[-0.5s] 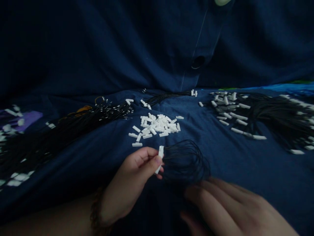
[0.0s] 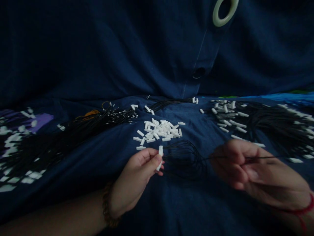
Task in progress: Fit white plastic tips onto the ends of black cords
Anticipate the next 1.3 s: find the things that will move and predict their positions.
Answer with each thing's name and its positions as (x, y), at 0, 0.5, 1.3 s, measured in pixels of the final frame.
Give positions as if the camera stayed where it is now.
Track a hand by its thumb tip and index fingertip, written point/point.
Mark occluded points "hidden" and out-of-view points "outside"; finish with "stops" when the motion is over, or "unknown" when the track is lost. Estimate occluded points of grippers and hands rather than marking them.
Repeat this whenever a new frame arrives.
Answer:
bunch of looped black cords with white tips: (179, 161) (180, 164) (183, 173)
single black cord: (235, 157) (221, 180) (190, 184)
left hand: (163, 155)/(165, 157) (165, 159)/(168, 162) (171, 167)/(175, 172)
right hand: (198, 193)/(205, 198) (214, 185)/(206, 181) (197, 184)/(193, 195)

